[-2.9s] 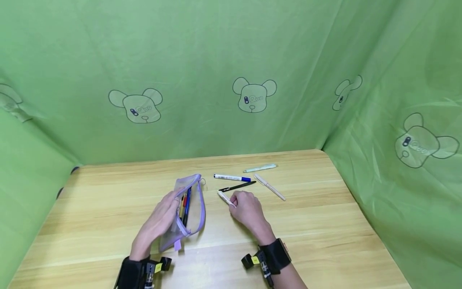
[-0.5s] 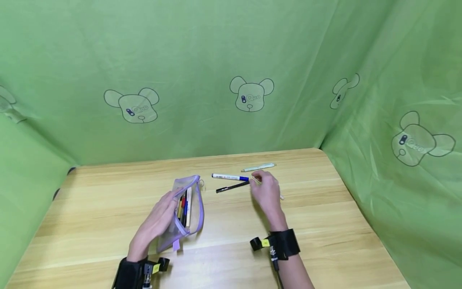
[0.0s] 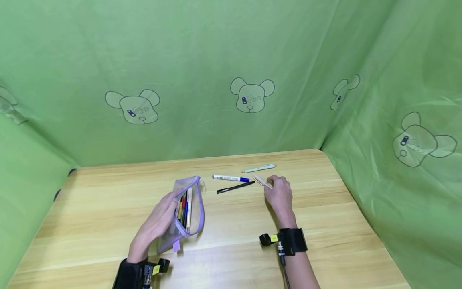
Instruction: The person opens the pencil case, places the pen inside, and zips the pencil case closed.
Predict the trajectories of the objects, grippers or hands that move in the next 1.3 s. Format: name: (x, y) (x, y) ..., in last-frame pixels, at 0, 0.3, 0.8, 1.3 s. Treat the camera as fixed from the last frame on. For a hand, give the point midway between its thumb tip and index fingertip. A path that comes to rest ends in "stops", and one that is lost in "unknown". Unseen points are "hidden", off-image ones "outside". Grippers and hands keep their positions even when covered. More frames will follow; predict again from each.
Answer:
pale pink pen: (268, 186) (268, 186) (266, 186) (248, 188)
right hand: (268, 183) (268, 185) (267, 184) (249, 189)

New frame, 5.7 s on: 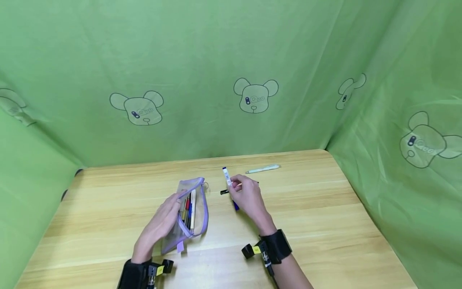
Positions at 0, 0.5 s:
white marker with blue cap: (231, 189) (216, 208)
right hand: (230, 184) (215, 204)

